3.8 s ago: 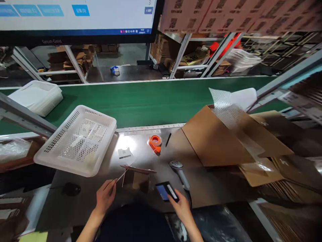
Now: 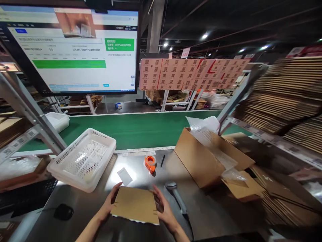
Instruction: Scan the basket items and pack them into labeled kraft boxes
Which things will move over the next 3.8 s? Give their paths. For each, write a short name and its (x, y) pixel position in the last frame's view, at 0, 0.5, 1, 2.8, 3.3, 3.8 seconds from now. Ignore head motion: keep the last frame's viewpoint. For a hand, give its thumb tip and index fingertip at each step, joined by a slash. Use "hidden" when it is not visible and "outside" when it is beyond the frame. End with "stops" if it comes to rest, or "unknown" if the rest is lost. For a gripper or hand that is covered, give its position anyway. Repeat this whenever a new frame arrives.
small kraft box: (135, 204) (140, 208) (136, 205) (121, 211) (122, 214) (128, 226)
left hand: (119, 203)/(122, 183) (124, 221)/(124, 185) (130, 213)/(123, 189) (117, 213)/(121, 191) (114, 230)/(122, 206) (118, 226)/(127, 213)
right hand: (153, 213)/(151, 187) (158, 200)/(150, 203) (149, 195)/(149, 189) (151, 198)/(153, 187) (128, 234)/(123, 203) (129, 209)/(130, 201)

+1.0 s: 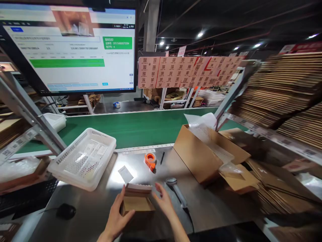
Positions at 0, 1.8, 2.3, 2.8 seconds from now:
small kraft box: (137, 201) (123, 208) (124, 211) (131, 222)
left hand: (132, 208)/(125, 186) (119, 210)/(122, 189) (117, 227)/(124, 203) (120, 223)/(129, 209)
right hand: (150, 191)/(150, 185) (152, 194)/(154, 183) (131, 230)/(125, 201) (131, 206)/(131, 198)

